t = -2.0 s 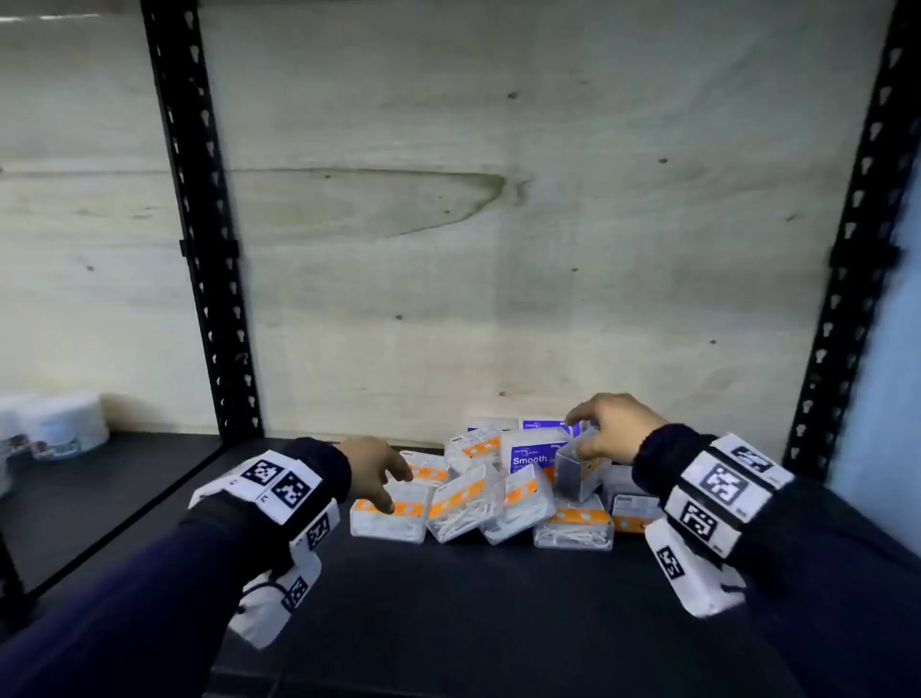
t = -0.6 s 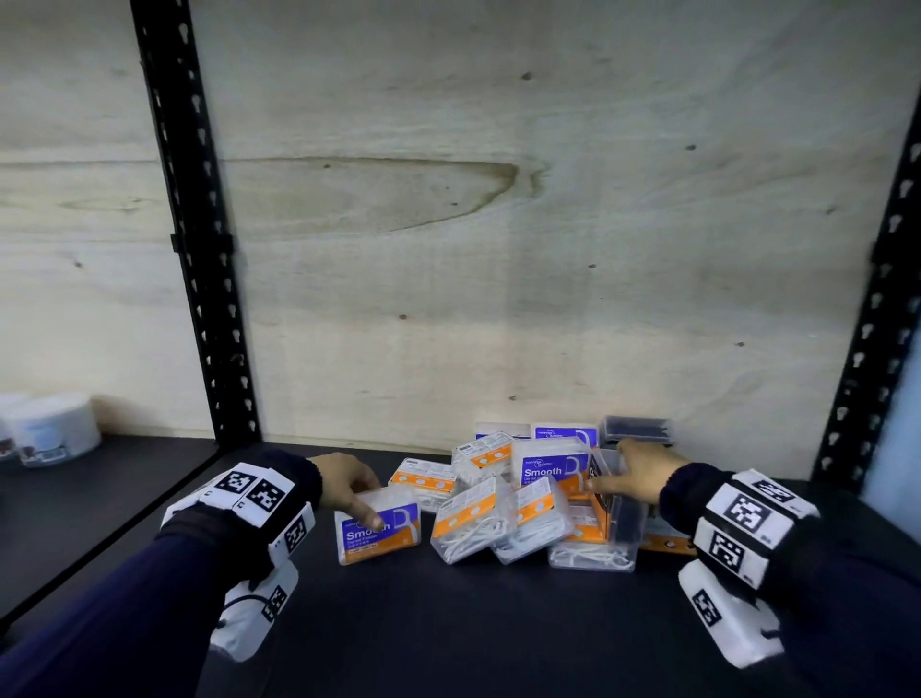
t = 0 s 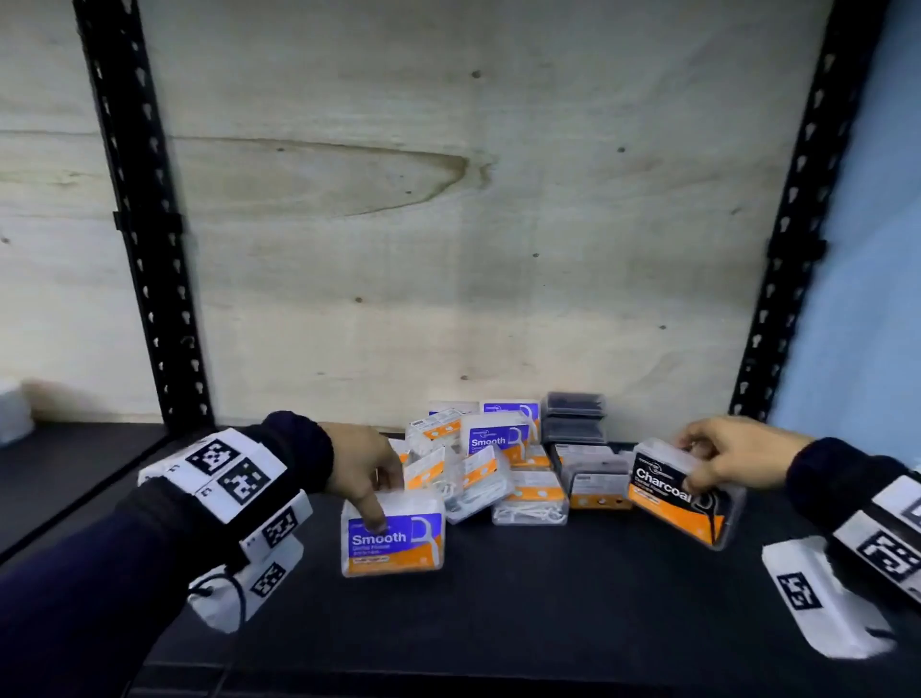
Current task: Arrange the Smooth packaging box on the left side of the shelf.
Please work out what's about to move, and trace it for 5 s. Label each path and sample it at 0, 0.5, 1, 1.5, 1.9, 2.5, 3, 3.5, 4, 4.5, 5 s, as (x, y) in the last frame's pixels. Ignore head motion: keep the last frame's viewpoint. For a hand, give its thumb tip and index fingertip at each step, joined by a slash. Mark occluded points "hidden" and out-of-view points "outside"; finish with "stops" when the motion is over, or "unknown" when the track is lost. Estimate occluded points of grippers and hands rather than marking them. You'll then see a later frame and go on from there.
purple Smooth floss pick box: (393, 535) (562, 584) (577, 581) stops
black Charcoal floss pick box: (685, 494) (818, 561) (807, 554) (814, 560) stops
purple Smooth floss pick box: (386, 455) (386, 455) (386, 455) (386, 455) (383, 456) (377, 458) (358, 462) (339, 448) (438, 588) (447, 591) (446, 585)
purple Smooth floss pick box: (495, 438) (495, 438) (495, 438) (495, 438) (496, 435) (507, 437) (520, 441) (582, 424) (667, 558) (666, 575) (668, 571)
left hand: (392, 522)/(399, 493) (560, 572)/(569, 534) (571, 575)/(574, 536) (397, 471)/(402, 452) (373, 465)/(388, 435) (377, 444)/(385, 445) (368, 454)/(357, 450) (342, 439)/(335, 432) (435, 582)/(454, 542) (462, 577)/(468, 545) (420, 521)/(412, 461)
right hand: (684, 487)/(672, 458) (812, 555)/(782, 513) (794, 548)/(771, 498) (579, 438)/(561, 402) (512, 441)/(499, 403) (515, 438)/(508, 409) (530, 443)/(526, 420) (591, 426)/(583, 392) (676, 561)/(651, 534) (653, 561)/(628, 516) (623, 478)/(599, 439)

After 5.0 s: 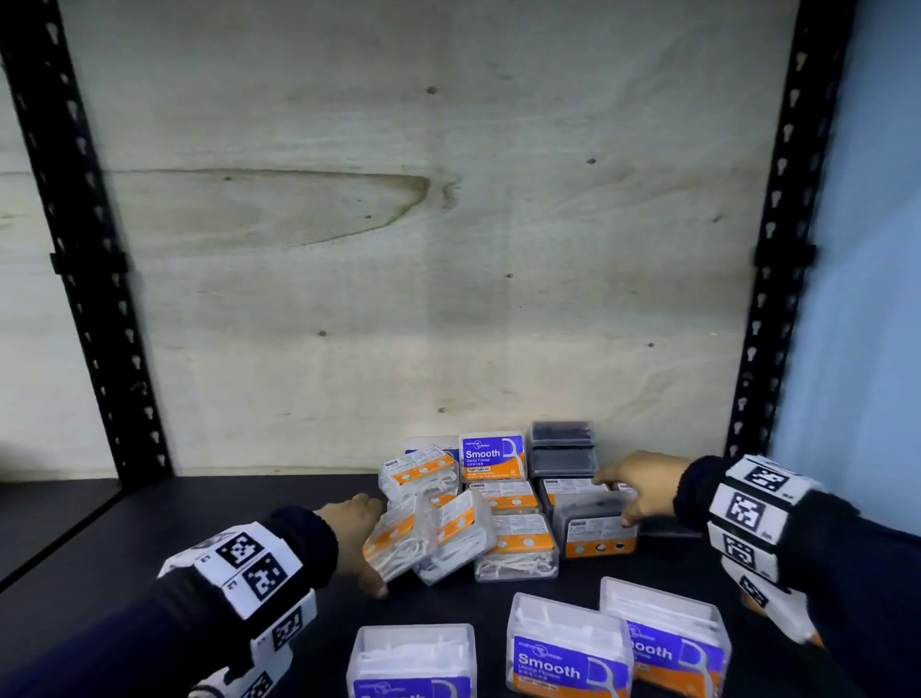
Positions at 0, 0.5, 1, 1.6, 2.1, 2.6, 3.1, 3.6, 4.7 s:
blue Round floss pick box: (400, 537) (401, 538) (369, 533) (350, 539) (413, 528) (445, 532) (352, 555) (120, 634) (121, 646)
black Charcoal floss pick box: (596, 525) (595, 542) (605, 546) (623, 557) (796, 542) (800, 636) (826, 665) stops
left hand: (388, 585)/(381, 511) (396, 576)/(385, 510) (371, 535)/(363, 522) (349, 534)/(346, 513) (408, 524)/(415, 496) (438, 524)/(445, 493) (343, 550)/(349, 509) (105, 633)/(106, 597) (190, 562)/(190, 516)
right hand: (615, 519)/(588, 473) (631, 571)/(615, 523) (622, 551)/(585, 503) (647, 551)/(619, 513) (822, 553)/(800, 514) (816, 641)/(806, 588) outside/(434, 643) outside/(200, 655) outside

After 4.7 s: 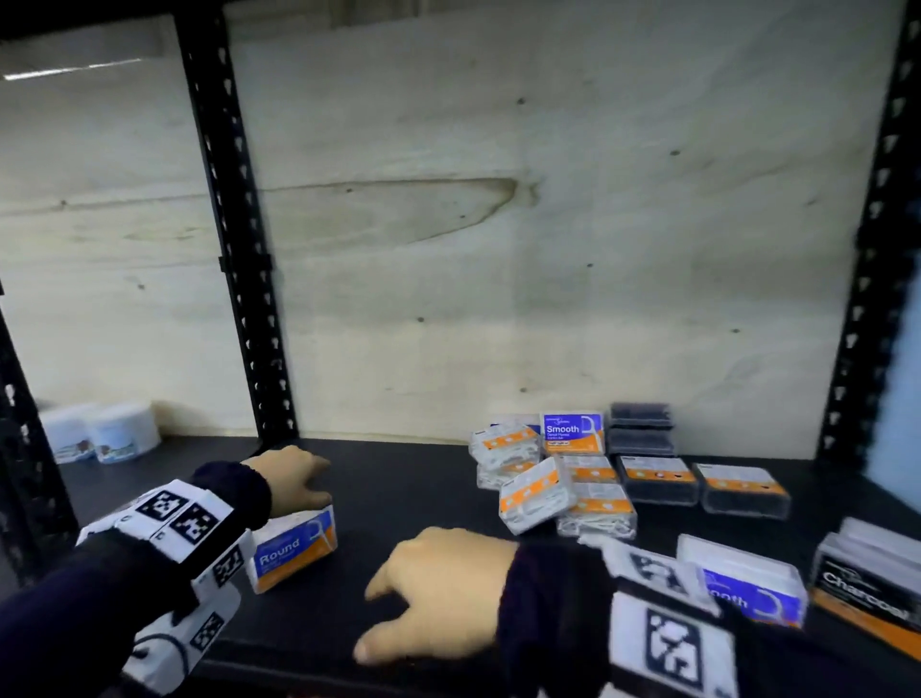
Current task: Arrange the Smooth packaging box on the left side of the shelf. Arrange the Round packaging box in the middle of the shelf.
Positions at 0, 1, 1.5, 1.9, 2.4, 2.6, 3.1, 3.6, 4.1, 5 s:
black Charcoal floss pick box: (885, 541) (885, 541) (885, 541) (885, 541) (882, 540) (881, 540) (878, 539) (875, 520) outside hidden
purple Smooth floss pick box: (744, 583) (744, 583) (744, 583) (744, 583) (744, 583) (744, 583) (744, 583) (744, 583) (722, 589) (715, 589)
black Charcoal floss pick box: (868, 593) (868, 593) (868, 593) (868, 593) (868, 593) (868, 593) (870, 561) (859, 538) (901, 543) hidden
purple Smooth floss pick box: (505, 443) (513, 440) (518, 430) (530, 433) (565, 464) (571, 471) (566, 471) (556, 472) (523, 484) (462, 543)
black Charcoal floss pick box: (640, 414) (635, 414) (651, 398) (748, 443) (918, 586) (909, 620) (898, 637) (884, 596) (858, 573) (858, 573)
left hand: (335, 490)/(329, 459) (501, 468)/(496, 427) (509, 445)/(499, 417) (519, 431)/(516, 414) (549, 466)/(548, 440) (556, 473)/(553, 447) (554, 472)/(551, 443) (542, 470)/(542, 441) (510, 483)/(509, 454) (479, 514)/(481, 489)
right hand: (349, 635)/(387, 602) (639, 435)/(631, 406) (655, 403)/(650, 386) (739, 438)/(732, 411) (896, 582)/(910, 546) (888, 618)/outside (885, 661)/(836, 514) (866, 612)/(845, 497) (758, 613)/(715, 554) (715, 488)/(680, 450)

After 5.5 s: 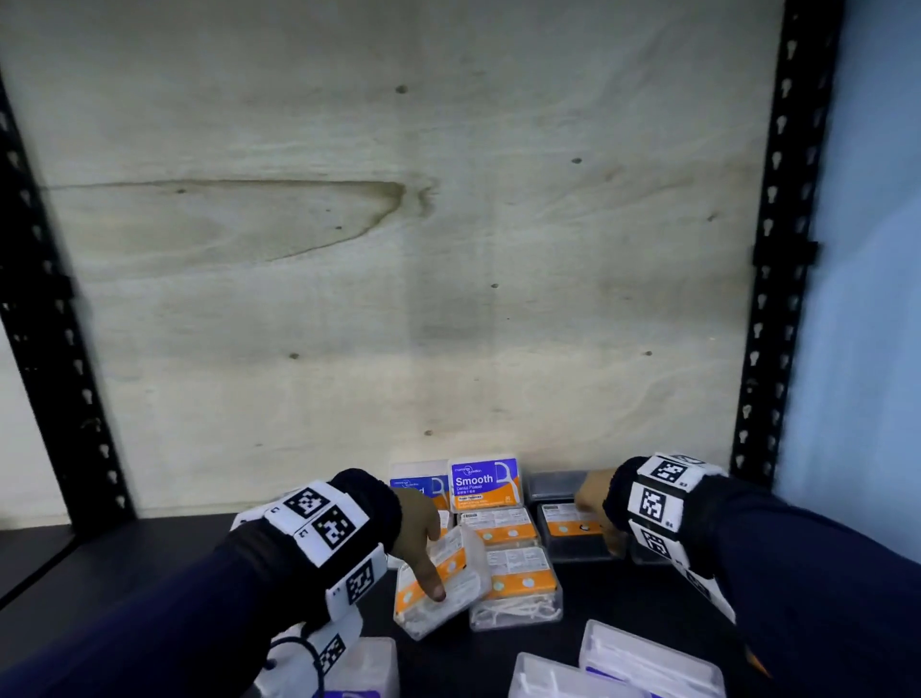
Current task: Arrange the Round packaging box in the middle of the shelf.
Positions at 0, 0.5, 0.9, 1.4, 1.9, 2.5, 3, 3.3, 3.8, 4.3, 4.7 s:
purple Smooth floss pick box: (442, 581) (442, 581) (434, 582) (421, 560) (412, 553) (421, 628) (439, 647) stops
black Charcoal floss pick box: (573, 530) (576, 532) (587, 539) (589, 532) (594, 524) (665, 538) (798, 675) (785, 678) (794, 676) stops
left hand: (446, 588)/(428, 557) (450, 585)/(418, 541) (457, 572)/(419, 552) (439, 509)/(420, 518) (414, 550)/(409, 517) (403, 635)/(444, 583) (424, 644)/(457, 600) (429, 651)/(454, 599) (459, 487)/(462, 465) (461, 470)/(465, 441) (474, 470)/(476, 439)
right hand: (619, 555)/(604, 523) (586, 547)/(573, 514) (577, 543)/(593, 521) (563, 509)/(591, 505) (598, 529)/(604, 506) (671, 544)/(655, 498) (796, 686)/(819, 659) (792, 691)/(801, 664) (667, 512)/(654, 479) (672, 533)/(673, 503) (652, 548)/(656, 526)

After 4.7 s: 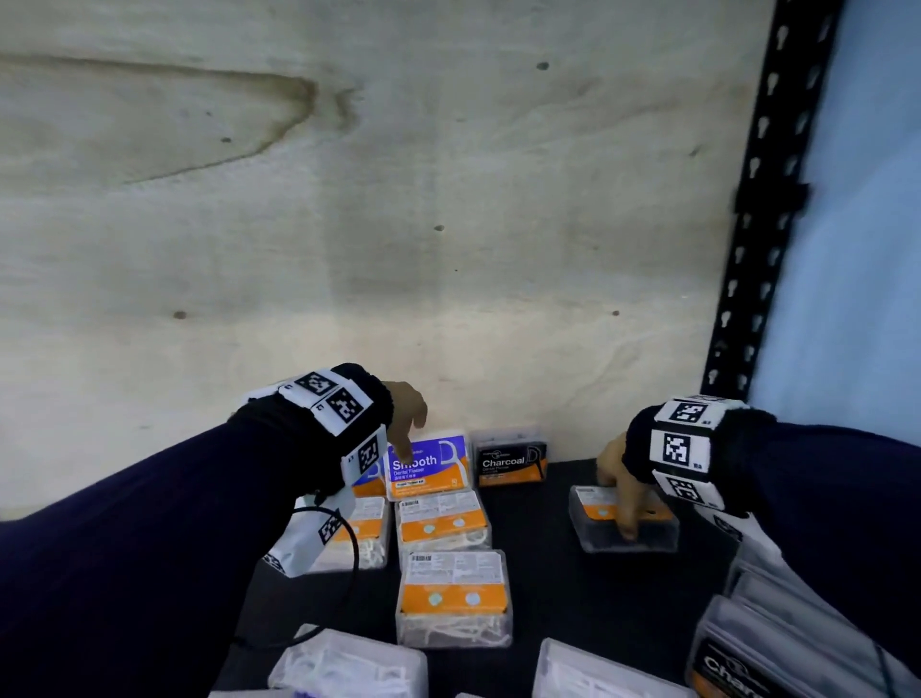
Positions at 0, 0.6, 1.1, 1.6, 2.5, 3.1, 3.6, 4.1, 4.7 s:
purple Smooth floss pick box: (427, 465) (429, 469) (434, 494) (343, 556) outside stops
black Charcoal floss pick box: (623, 520) (592, 500) (659, 567) (671, 610) (665, 605) stops
blue Round floss pick box: (368, 475) (368, 475) (368, 475) (368, 475) (368, 475) (368, 475) (349, 476) (280, 492) (186, 559)
black Charcoal floss pick box: (509, 459) (509, 459) (509, 459) (509, 459) (509, 459) (515, 463) (519, 466) (594, 521) (620, 556)
left hand: (415, 451)/(419, 413) (419, 457)/(424, 417) (420, 487)/(425, 436) (330, 539)/(353, 475) (181, 620)/(233, 594) unknown
right hand: (613, 530)/(616, 503) (596, 507)/(591, 475) (672, 556)/(618, 522) (681, 586)/(633, 553) (547, 486)/(543, 444) unknown

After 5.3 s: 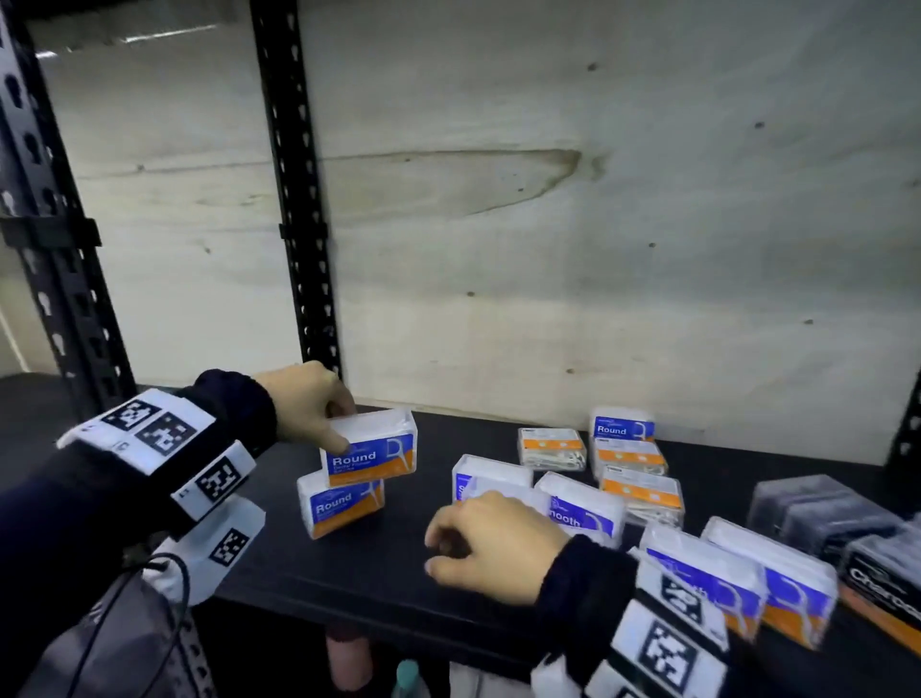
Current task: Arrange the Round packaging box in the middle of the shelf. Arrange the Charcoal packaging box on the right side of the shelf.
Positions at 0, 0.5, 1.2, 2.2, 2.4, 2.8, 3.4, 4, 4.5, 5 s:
blue Round floss pick box: (343, 502) (343, 502) (343, 502) (311, 457) (313, 456) (315, 456) hidden hidden hidden hidden
blue Round floss pick box: (370, 448) (347, 499) (346, 521) (304, 497) (304, 499) (306, 497) hidden hidden hidden hidden
left hand: (356, 447)/(355, 424) (326, 501)/(319, 494) (332, 521)/(327, 484) (302, 518)/(300, 444) (308, 516)/(302, 444) (320, 503)/(322, 444) (451, 450)/(462, 436) (537, 416)/(528, 396) (548, 446)/(532, 414) (538, 446)/(534, 419)
right hand: (422, 562)/(423, 545) (359, 562)/(386, 522) (372, 568)/(392, 527) (366, 563)/(390, 529) (370, 570)/(390, 527) (366, 569)/(388, 529) (507, 588)/(474, 562) (644, 387)/(629, 374) (647, 416)/(637, 403) (643, 408)/(636, 400)

